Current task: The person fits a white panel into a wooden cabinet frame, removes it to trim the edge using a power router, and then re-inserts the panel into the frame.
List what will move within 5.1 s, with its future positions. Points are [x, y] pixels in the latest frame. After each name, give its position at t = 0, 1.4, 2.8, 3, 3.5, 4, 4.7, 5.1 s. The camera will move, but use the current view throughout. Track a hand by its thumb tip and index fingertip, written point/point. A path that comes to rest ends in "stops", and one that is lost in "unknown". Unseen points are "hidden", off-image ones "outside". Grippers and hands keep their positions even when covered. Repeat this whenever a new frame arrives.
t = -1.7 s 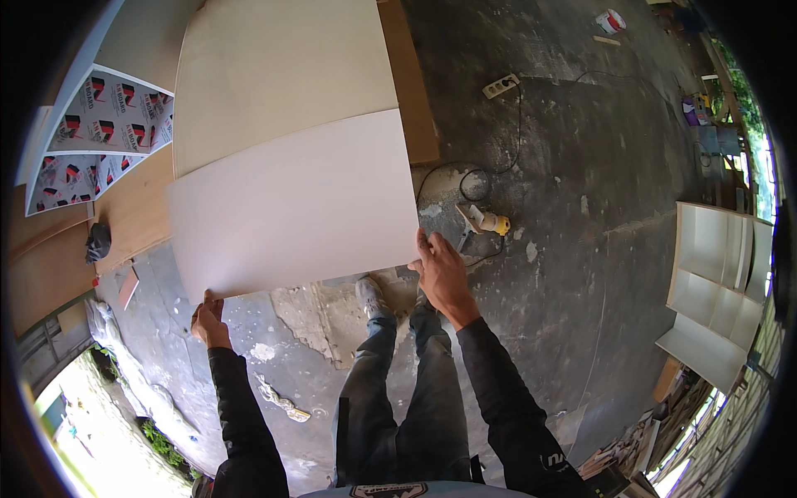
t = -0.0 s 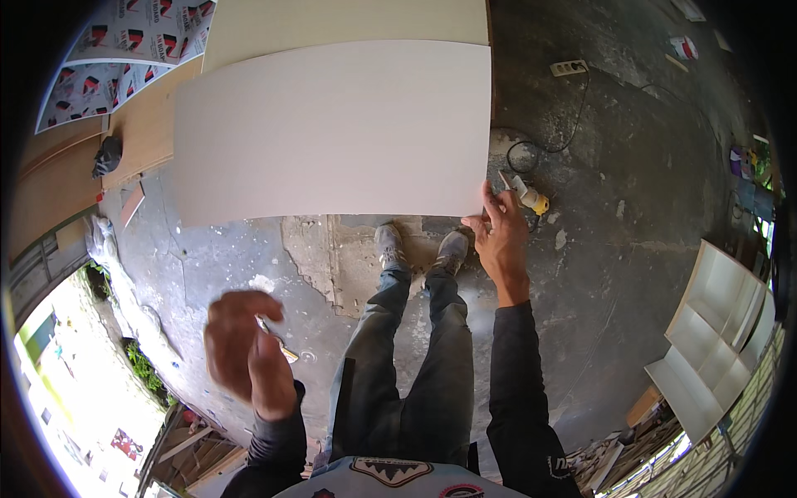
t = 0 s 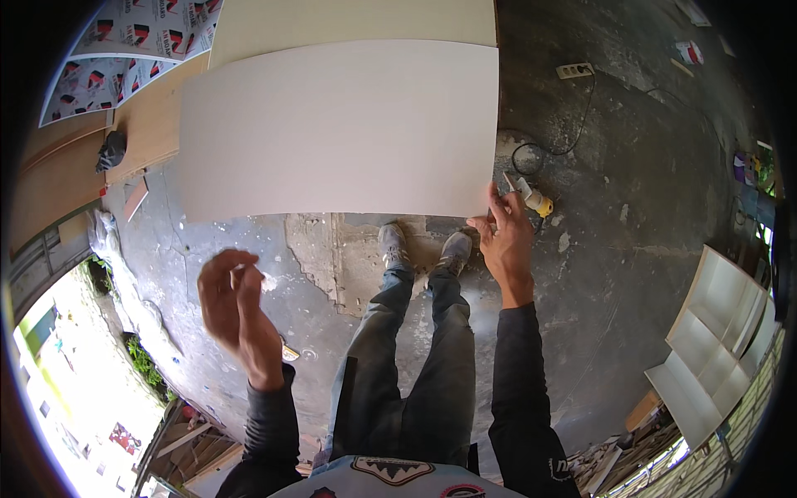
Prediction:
left hand: [246, 270]/[237, 256] [196, 218]/[199, 215] [208, 224]/[202, 197] [207, 222]/[203, 197] [214, 222]/[199, 201] [216, 214]/[215, 164] [364, 128]/[458, 98] [411, 81]/[465, 71]
right hand: [477, 219]/[487, 183] [463, 218]/[475, 181] [461, 215]/[480, 168] [461, 217]/[478, 170] [448, 216]/[466, 184] [453, 201]/[463, 209] [451, 199]/[461, 209] [453, 200]/[455, 211]

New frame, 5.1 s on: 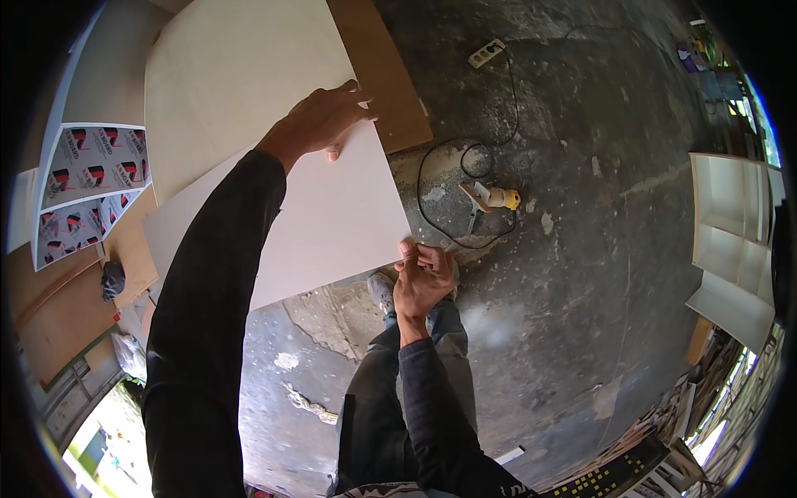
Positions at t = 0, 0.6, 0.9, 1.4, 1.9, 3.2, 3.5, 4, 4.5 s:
left hand: [327, 150]/[370, 118] [333, 141]/[371, 117] [332, 141]/[368, 116] [334, 137]/[367, 115] [337, 131]/[365, 114] [277, 302]/[275, 271] [233, 315]/[228, 288] [225, 316]/[222, 289] [220, 320]/[214, 291]
right hand: [403, 242]/[410, 251] [405, 245]/[410, 252] [405, 244]/[410, 253] [405, 245]/[411, 255] [405, 245]/[410, 255] [409, 249]/[407, 240] [422, 259]/[410, 241] [432, 256]/[409, 241] [436, 257]/[414, 240]

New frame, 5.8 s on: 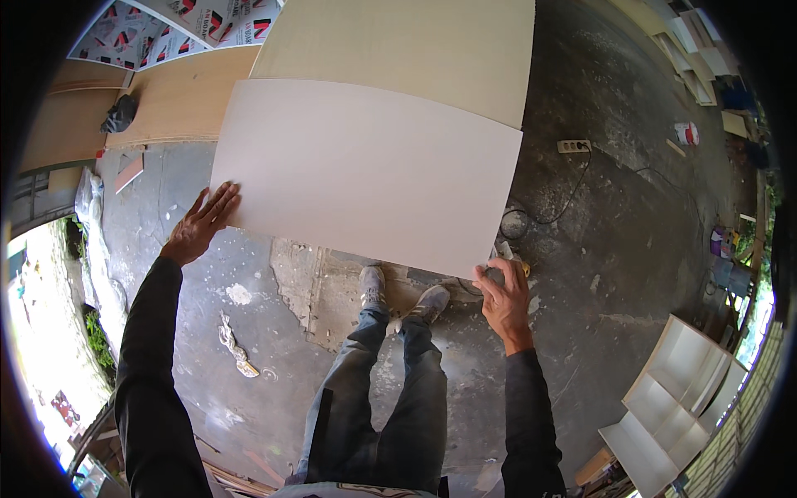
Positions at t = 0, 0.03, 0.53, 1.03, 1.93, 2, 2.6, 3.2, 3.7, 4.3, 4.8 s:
white laminate panel: [361, 168] [364, 169] [379, 173] [381, 172] [374, 174] [376, 174] [360, 174] [403, 139] [415, 141] [436, 153] [433, 155]
left hand: [219, 222]/[237, 195] [218, 222]/[237, 194] [199, 219]/[233, 194] [198, 221]/[230, 195] [247, 232]/[221, 202] [261, 236]/[232, 209] [258, 242]/[229, 214] [483, 175]/[463, 97] [491, 168]/[503, 155] [488, 154]/[496, 153] [488, 153]/[495, 152]
right hand: [482, 286]/[477, 266] [482, 285]/[477, 266] [473, 284]/[475, 271] [470, 283]/[471, 271] [454, 286]/[456, 273] [459, 286]/[460, 272] [448, 292]/[450, 278] [451, 306]/[453, 288] [450, 289]/[462, 285] [451, 286]/[456, 290] [449, 287]/[454, 293]

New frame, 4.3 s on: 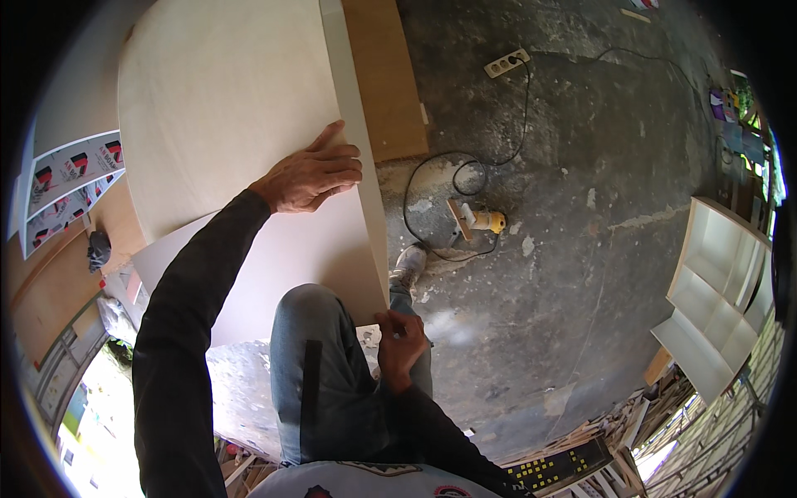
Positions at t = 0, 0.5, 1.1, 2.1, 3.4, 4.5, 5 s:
white laminate panel: [268, 264] [267, 266] [266, 256] [300, 243] [251, 276] [251, 276] [241, 270]
yellow and black corded trim router: [483, 220] [483, 220] [483, 220] [477, 223] [509, 354] [439, 389] [410, 380]
left hand: [349, 185]/[355, 181] [348, 184]/[353, 182] [346, 183]/[349, 178] [309, 185]/[318, 177] [509, 380]/[530, 356] [418, 362]/[421, 340] [351, 261]/[344, 186]
right hand: [382, 314]/[389, 315] [380, 315]/[388, 318] [373, 318]/[387, 323] [485, 226]/[475, 230] [448, 338]/[488, 306] [413, 373]/[431, 349] [394, 366]/[408, 345]

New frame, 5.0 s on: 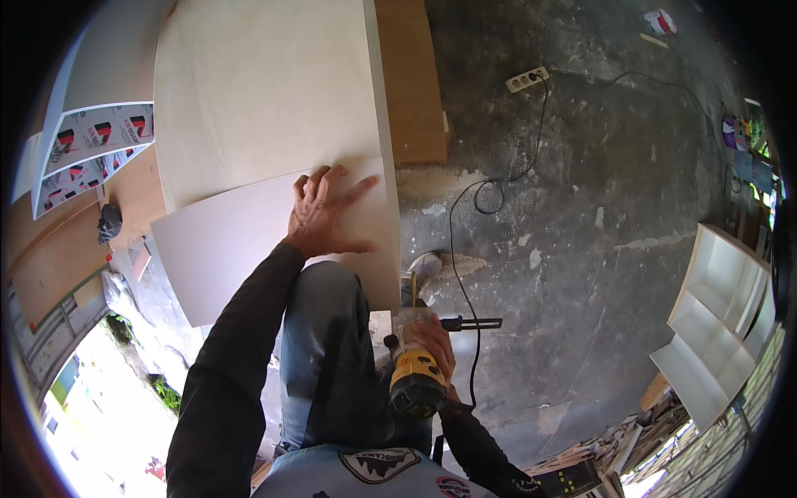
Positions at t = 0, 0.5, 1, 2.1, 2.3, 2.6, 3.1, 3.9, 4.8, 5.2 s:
yellow and black corded trim router: [417, 367] [405, 356] [401, 352] [394, 336] [393, 331] [392, 320] [392, 296] [395, 237] [396, 177] [386, 144]
left hand: [370, 248]/[372, 177] [374, 251]/[369, 172] [376, 249]/[365, 168] [376, 239]/[364, 170] [375, 235]/[365, 171] [366, 222]/[363, 172] [356, 211]/[359, 173] [350, 210]/[356, 175] stops
right hand: [401, 355]/[417, 334] [397, 349]/[411, 330] [393, 352]/[407, 329] [395, 336]/[407, 313] [395, 332]/[407, 308] [394, 322]/[405, 297] [392, 299]/[404, 270] [388, 235]/[400, 203] [380, 176]/[387, 147] [370, 157]/[382, 124]

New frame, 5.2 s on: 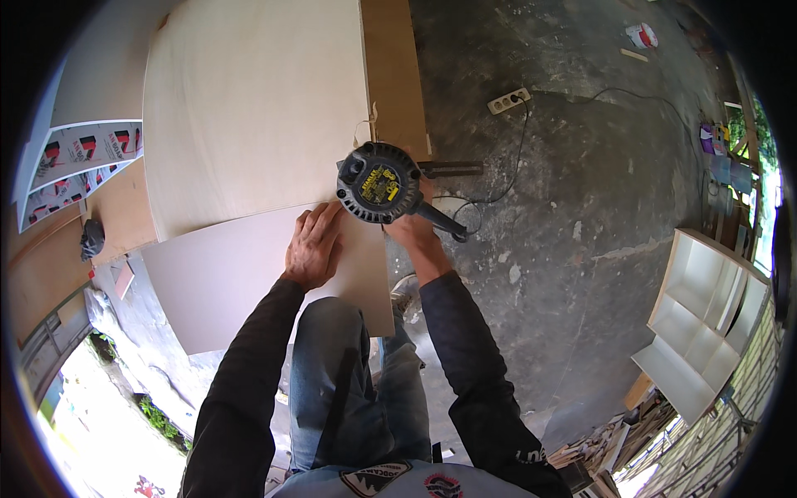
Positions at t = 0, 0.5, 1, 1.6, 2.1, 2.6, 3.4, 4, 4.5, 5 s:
white laminate panel: [264, 274] [260, 273] [271, 269] [269, 268] [269, 268] [269, 268] [158, 227] [246, 250] [279, 240] [335, 227]
yellow and black corded trim router: [379, 182] [455, 206] [473, 310] [448, 333] [454, 326] [453, 285] [453, 253] [466, 261] stops
left hand: [335, 242]/[340, 210] [337, 240]/[335, 205] [352, 233]/[347, 198] [457, 355]/[460, 341] [473, 339]/[473, 315] [402, 348]/[400, 339] [207, 351]/[197, 341] [208, 318]/[202, 321] [203, 296]/[194, 295] [224, 244]/[222, 245]
right hand: [360, 192]/[372, 160] [417, 217]/[439, 185] [445, 306]/[466, 292] [433, 328]/[445, 316] [427, 324]/[438, 312] [431, 281]/[442, 273] [456, 250]/[452, 244] [462, 272]/[461, 271] [375, 265]/[387, 249] [452, 311]/[454, 306]

